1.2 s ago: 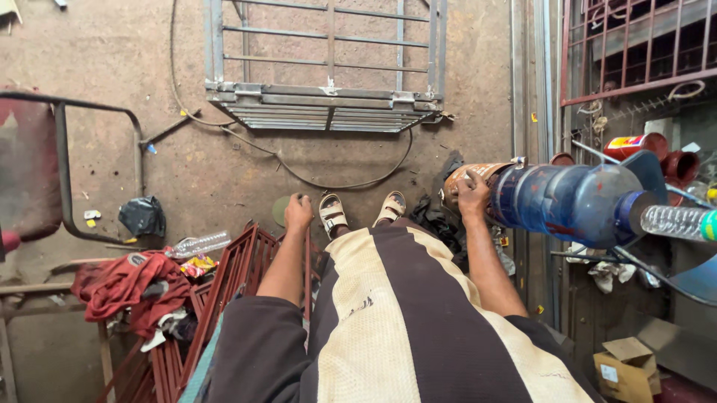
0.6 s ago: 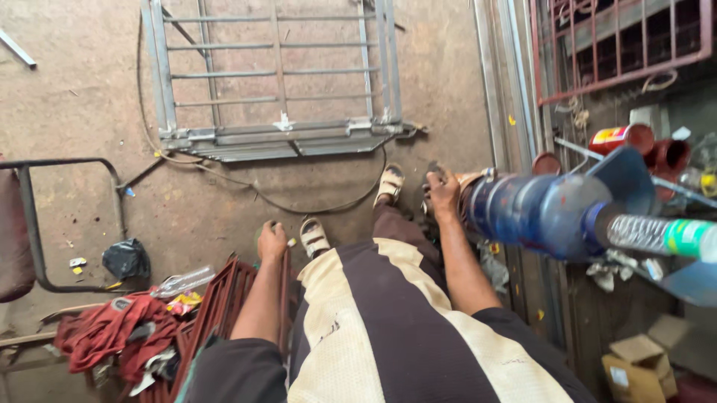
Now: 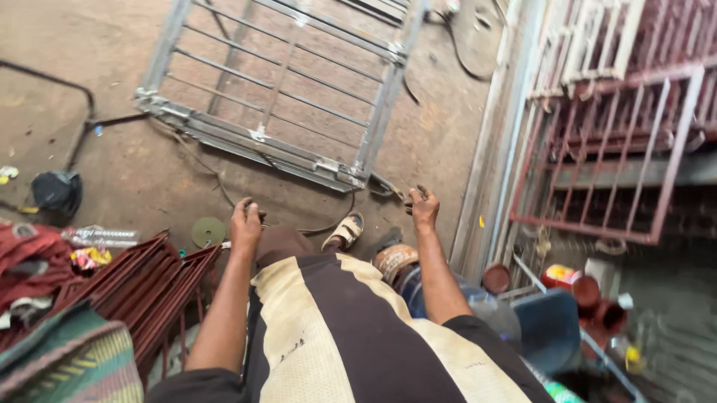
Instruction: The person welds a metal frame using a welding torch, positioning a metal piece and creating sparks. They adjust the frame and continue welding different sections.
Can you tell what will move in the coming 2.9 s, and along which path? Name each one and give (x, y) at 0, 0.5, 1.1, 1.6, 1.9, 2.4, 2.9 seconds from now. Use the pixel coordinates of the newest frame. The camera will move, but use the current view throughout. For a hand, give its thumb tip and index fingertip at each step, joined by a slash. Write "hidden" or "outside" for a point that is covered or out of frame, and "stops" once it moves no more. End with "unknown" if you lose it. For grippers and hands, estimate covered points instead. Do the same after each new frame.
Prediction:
left hand: (256, 202)/(253, 194) (231, 215)/(234, 207) (208, 253)/(214, 245) (202, 270)/(205, 260) (194, 276)/(197, 265) (204, 263)/(206, 253) (212, 266)/(212, 258)
right hand: (409, 181)/(416, 175) (373, 182)/(378, 175) (347, 228)/(354, 218) (315, 247)/(324, 236) (349, 298)/(354, 306) (306, 312)/(303, 302) (286, 316)/(283, 305)

